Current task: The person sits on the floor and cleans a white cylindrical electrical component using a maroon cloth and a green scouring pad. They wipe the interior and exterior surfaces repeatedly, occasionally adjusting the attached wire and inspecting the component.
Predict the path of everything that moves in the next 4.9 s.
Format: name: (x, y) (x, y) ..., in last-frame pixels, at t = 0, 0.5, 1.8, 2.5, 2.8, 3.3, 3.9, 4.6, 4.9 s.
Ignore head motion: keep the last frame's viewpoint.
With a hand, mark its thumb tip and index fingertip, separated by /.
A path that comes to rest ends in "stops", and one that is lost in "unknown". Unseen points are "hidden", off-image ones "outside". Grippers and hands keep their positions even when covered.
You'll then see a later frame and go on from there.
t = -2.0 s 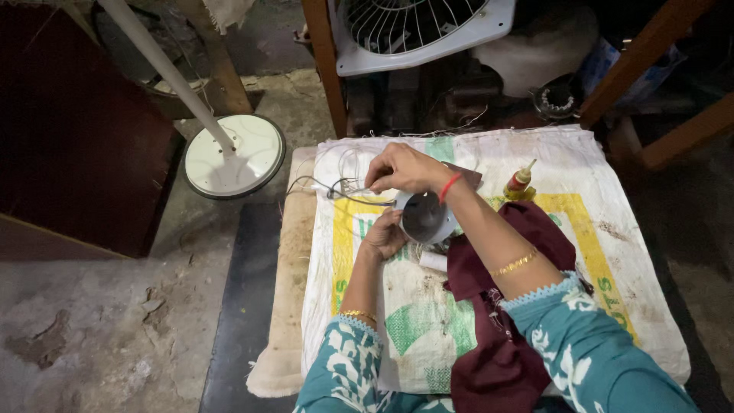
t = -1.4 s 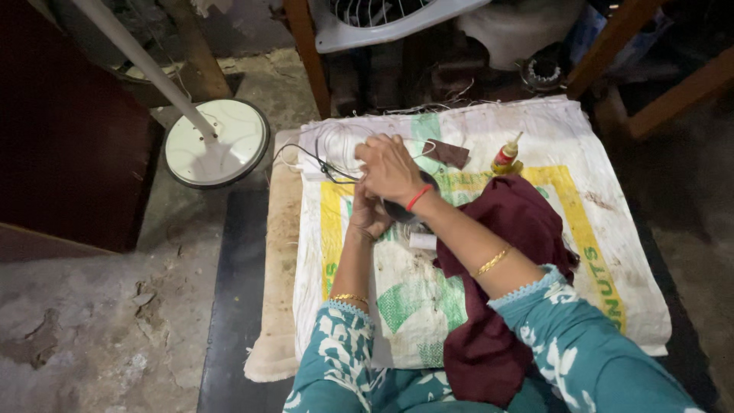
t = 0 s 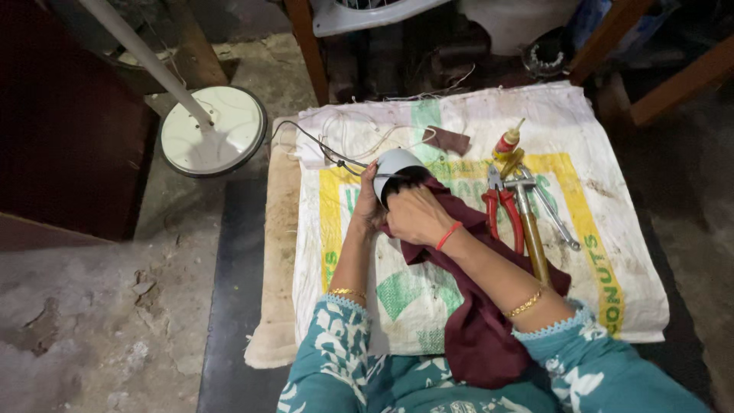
maroon cloth: (478, 287) (456, 290) (509, 265) (486, 270) (506, 255) (445, 269) (449, 271) (446, 266) (442, 274)
left hand: (373, 167)/(391, 162) (373, 170)/(382, 161) (357, 163)/(397, 162) (366, 162)/(392, 157) (367, 161)/(396, 159) (370, 162)/(392, 162) (375, 170)/(397, 158) (379, 174)/(400, 168) (379, 174)/(400, 167)
right hand: (396, 217)/(403, 213) (396, 201)/(390, 200) (552, 191)/(534, 170) (482, 221)/(501, 192) (513, 202)/(504, 170) (402, 187)/(395, 168) (416, 231)/(401, 203) (413, 227)/(399, 211) (407, 234)/(400, 210)

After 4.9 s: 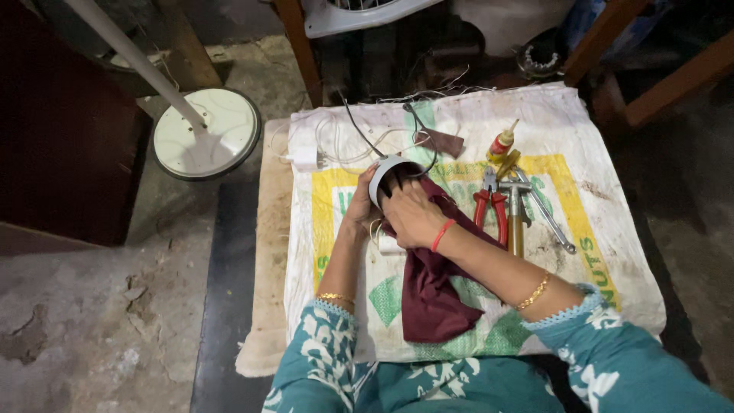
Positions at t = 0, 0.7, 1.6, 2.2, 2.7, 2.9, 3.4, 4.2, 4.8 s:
maroon cloth: (436, 273) (413, 255) (440, 247) (434, 252) (443, 242) (440, 245) (502, 208) (466, 215) (469, 237)
left hand: (371, 172)/(392, 164) (365, 169)/(387, 153) (377, 169)/(393, 157) (368, 169)/(383, 151) (372, 166)/(391, 150) (375, 168)/(395, 151) (353, 158)/(389, 157) (358, 163)/(389, 157) (353, 161)/(378, 145)
right hand: (400, 232)/(392, 209) (400, 206)/(389, 174) (410, 219)/(402, 203) (403, 211)/(398, 203) (410, 214)/(410, 211) (402, 214)/(391, 198) (537, 187)/(518, 148) (455, 170)/(422, 133) (468, 215)/(439, 186)

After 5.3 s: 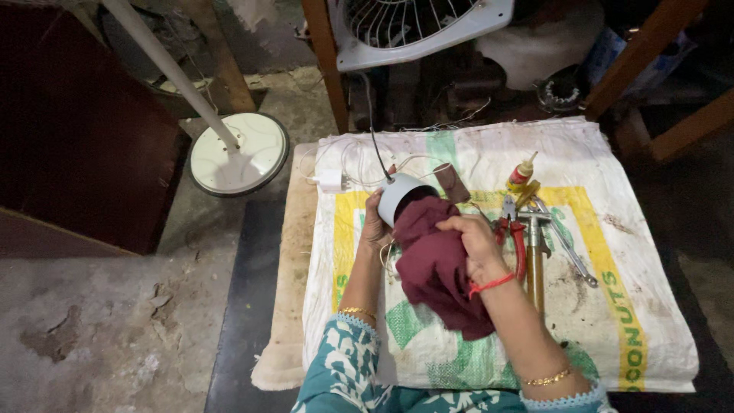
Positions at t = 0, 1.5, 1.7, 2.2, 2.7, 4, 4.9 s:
maroon cloth: (438, 262) (427, 265) (424, 250) (448, 247) (536, 200) (509, 244) (465, 209)
left hand: (379, 189)/(396, 173) (387, 198)/(400, 171) (389, 196)/(399, 172) (378, 185)/(401, 172) (378, 185)/(411, 175) (438, 229)/(391, 168) (419, 214)/(393, 183)
right hand: (446, 218)/(440, 213) (418, 224)/(402, 205) (424, 206)/(411, 185) (475, 223)/(442, 195) (577, 188)/(562, 144) (518, 234)/(517, 203) (381, 185)/(389, 178)

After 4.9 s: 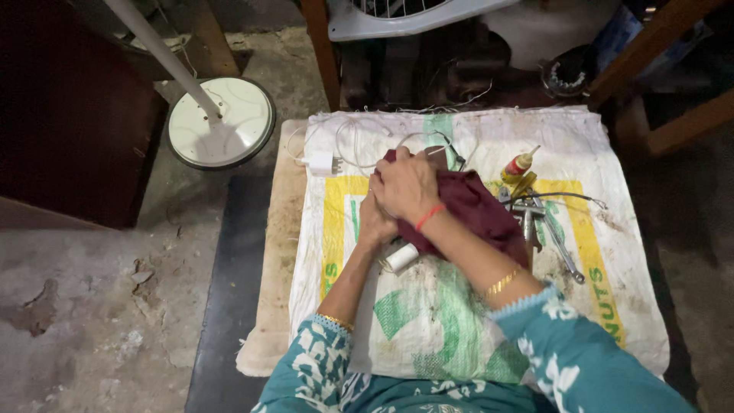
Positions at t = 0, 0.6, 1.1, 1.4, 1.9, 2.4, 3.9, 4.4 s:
white cylindrical housing with black wire: (408, 188) (407, 184) (400, 197) (401, 199) (397, 189) (389, 172) (417, 186) (421, 182)
maroon cloth: (461, 209) (452, 215) (438, 198) (441, 218) (548, 233) (577, 264) (466, 241) (461, 240)
left hand: (413, 210)/(387, 176) (399, 202)/(389, 179) (416, 225)/(386, 177) (421, 227)/(390, 178) (412, 223)/(378, 172) (426, 168)/(361, 170) (423, 215)/(417, 164) (424, 209)/(415, 160)
right hand: (374, 181)/(383, 172) (380, 220)/(379, 197) (379, 163)/(374, 160) (402, 170)/(419, 160) (549, 204)/(558, 181) (587, 242)/(604, 217) (429, 196)/(456, 177) (434, 186)/(457, 178)

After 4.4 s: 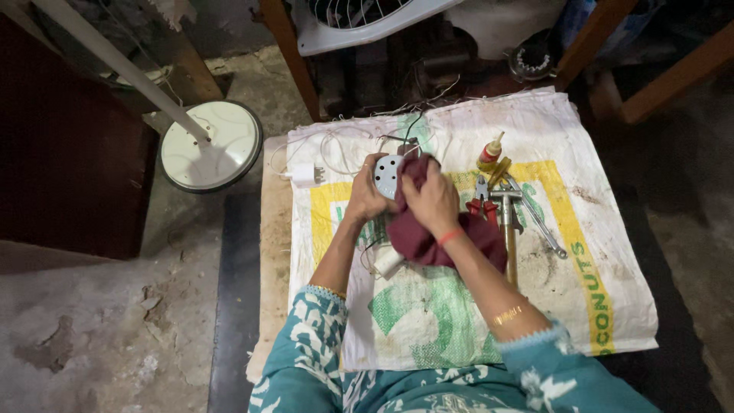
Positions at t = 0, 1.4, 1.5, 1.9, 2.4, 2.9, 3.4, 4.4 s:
white cylindrical housing with black wire: (392, 177) (386, 189) (389, 182) (373, 161) (336, 181) (368, 196) (373, 195) (375, 197)
maroon cloth: (436, 225) (435, 225) (440, 233) (587, 220) (561, 230) stops
brown and green scouring pad: (408, 154) (408, 154) (408, 154) (408, 154) (408, 154) (416, 188) (410, 220) (382, 230)
left hand: (399, 201)/(384, 157) (395, 191)/(377, 166) (398, 196)/(383, 170) (370, 178)/(355, 147) (307, 197)/(318, 178) (330, 196)/(355, 184) (343, 194)/(359, 177) (346, 194)/(354, 184)
right hand: (405, 179)/(426, 169) (380, 179)/(404, 152) (383, 199)/(404, 168) (602, 164)/(614, 148) (471, 188)/(488, 172) (413, 200)/(424, 187) (429, 219)/(412, 208) (370, 248)/(367, 228)

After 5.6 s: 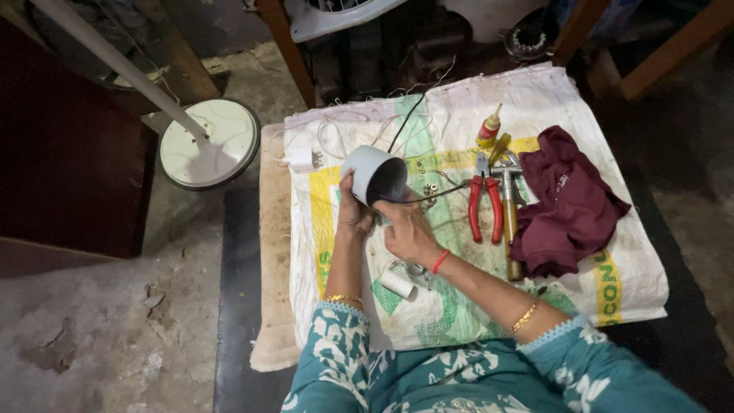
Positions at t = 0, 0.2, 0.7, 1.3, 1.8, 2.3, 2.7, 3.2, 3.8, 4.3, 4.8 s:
white cylindrical housing with black wire: (375, 177) (381, 181) (380, 181) (382, 179) (383, 178) (380, 182) (384, 183) (391, 182) (362, 181) (387, 183) (391, 189)
brown and green scouring pad: (388, 206) (400, 182) (395, 198) (400, 190) (398, 196) (391, 208) (393, 211) (406, 202) (472, 209) hidden hidden
left hand: (349, 179)/(360, 169) (357, 179)/(365, 170) (354, 179)/(365, 168) (356, 178)/(368, 169) (356, 177)/(366, 168) (354, 179)/(364, 168) (360, 179)/(369, 169) (362, 176)/(372, 167) (322, 186)/(342, 166) (341, 186)/(379, 161) (339, 196)/(385, 164)
right hand: (392, 228)/(376, 207) (417, 203)/(404, 186) (407, 218)/(405, 213) (411, 213)/(398, 190) (397, 221)/(392, 202) (394, 226)/(387, 213) (396, 227)/(386, 216) (399, 224)/(395, 205) (454, 207)/(449, 198) (466, 186)/(473, 167) (411, 154)/(403, 148)

